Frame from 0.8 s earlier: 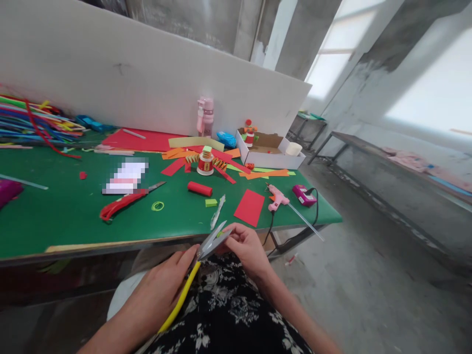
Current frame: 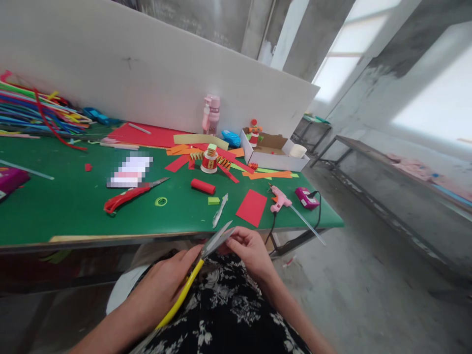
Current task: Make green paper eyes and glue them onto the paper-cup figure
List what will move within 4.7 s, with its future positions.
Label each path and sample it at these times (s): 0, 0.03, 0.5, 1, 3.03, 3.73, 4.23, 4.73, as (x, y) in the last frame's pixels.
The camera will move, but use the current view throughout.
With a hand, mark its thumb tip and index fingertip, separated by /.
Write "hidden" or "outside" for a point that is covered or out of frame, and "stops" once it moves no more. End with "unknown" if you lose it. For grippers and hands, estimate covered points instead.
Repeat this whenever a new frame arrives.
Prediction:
scissors with yellow and red handles: (203, 257) (203, 257) (203, 257) (201, 258) hidden hidden (164, 223) (178, 218)
white pen: (221, 210) (221, 210) (221, 210) (221, 210) (242, 185) (228, 211) (223, 200) (214, 212)
green paper circle: hidden hidden hidden hidden (229, 218) (218, 216) (208, 214) (197, 227)
right hand: (223, 238)/(222, 240) (223, 238)/(222, 240) (222, 239)/(221, 241) (222, 240)/(220, 241) (242, 193)/(239, 195) (229, 221)/(230, 220) (202, 214)/(213, 211) (195, 219)/(202, 224)

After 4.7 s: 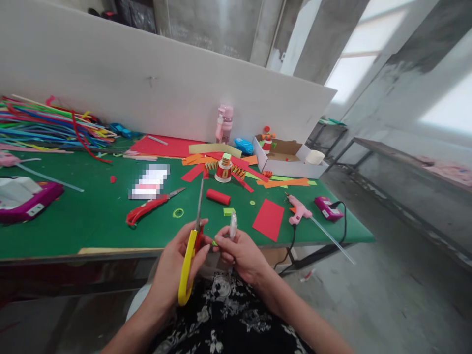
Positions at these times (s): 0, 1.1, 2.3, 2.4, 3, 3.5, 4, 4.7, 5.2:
scissors with yellow and red handles: (195, 233) (197, 233) (195, 227) (200, 227) (209, 228) (222, 253) (225, 254) stops
white pen: (233, 228) (233, 232) (253, 229) (253, 230) (250, 232) (270, 230) stops
green paper circle: (215, 243) (213, 248) (227, 236) (226, 237) (223, 241) (248, 227) hidden hidden hidden
left hand: (215, 244)/(206, 223) (220, 246)/(207, 227) (221, 238)/(207, 220) (225, 237)/(211, 219) (226, 243)/(219, 224) (212, 271)/(223, 244) (213, 270)/(228, 244) (213, 270)/(227, 248) (211, 271)/(226, 249)
right hand: (214, 235)/(219, 239) (211, 242)/(218, 250) (228, 233)/(231, 237) (226, 232)/(230, 237) (223, 239)/(227, 242) (246, 226)/(246, 230) (244, 229)/(245, 230) stops

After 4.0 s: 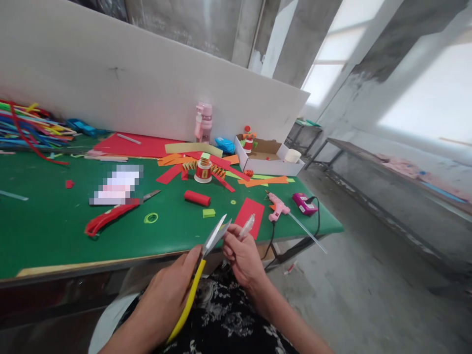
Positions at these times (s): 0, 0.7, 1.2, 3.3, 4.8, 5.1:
scissors with yellow and red handles: (204, 257) (205, 255) (205, 256) (37, 216) (44, 215) (44, 215)
white pen: (246, 228) (247, 228) (248, 228) (211, 201) (209, 207) (209, 207)
left hand: (190, 275)/(207, 246) (191, 275)/(206, 250) (188, 276)/(205, 251) (122, 225)/(135, 216) (183, 235)/(185, 222) (183, 235)/(185, 222)
right hand: (220, 230)/(223, 231) (221, 231)/(223, 233) (221, 233)/(224, 234) (202, 194)/(199, 202) (193, 208)/(197, 214) (193, 209)/(197, 214)

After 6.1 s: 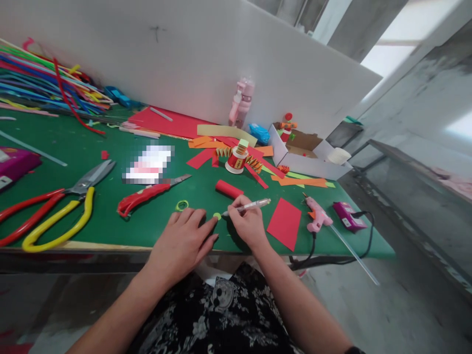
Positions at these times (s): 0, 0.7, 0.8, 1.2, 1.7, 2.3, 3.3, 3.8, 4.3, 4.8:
right hand: (230, 206)/(233, 214) (230, 206)/(234, 214) (230, 207)/(234, 214) (230, 208)/(234, 215) (228, 207)/(233, 216) (230, 207)/(234, 215) (228, 203)/(232, 212) (225, 202)/(228, 207) (226, 196)/(231, 206) (229, 204)/(233, 210)

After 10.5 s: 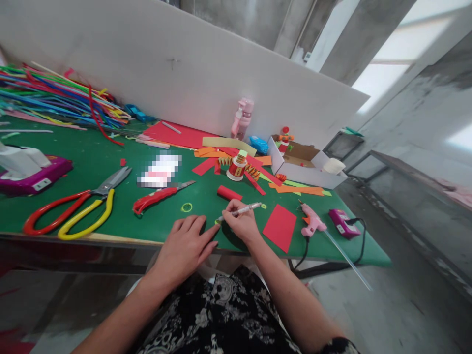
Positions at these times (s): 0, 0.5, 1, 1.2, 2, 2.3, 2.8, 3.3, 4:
white pen: (240, 211) (240, 212) (240, 212) (240, 211) (241, 211) (249, 211) (247, 241) (244, 233) (246, 210)
left hand: (213, 238)/(218, 225) (213, 238)/(217, 225) (213, 238)/(217, 225) (214, 239)/(218, 226) (213, 238)/(218, 226) (213, 238)/(218, 226) (209, 237)/(215, 224) (210, 244)/(213, 228) (226, 248)/(223, 228)
right hand: (223, 211)/(228, 216) (223, 212)/(228, 216) (222, 212)/(228, 217) (222, 212)/(227, 216) (224, 211)/(228, 216) (228, 204)/(224, 209) (227, 231)/(223, 226) (226, 222)/(223, 219) (229, 203)/(232, 204)

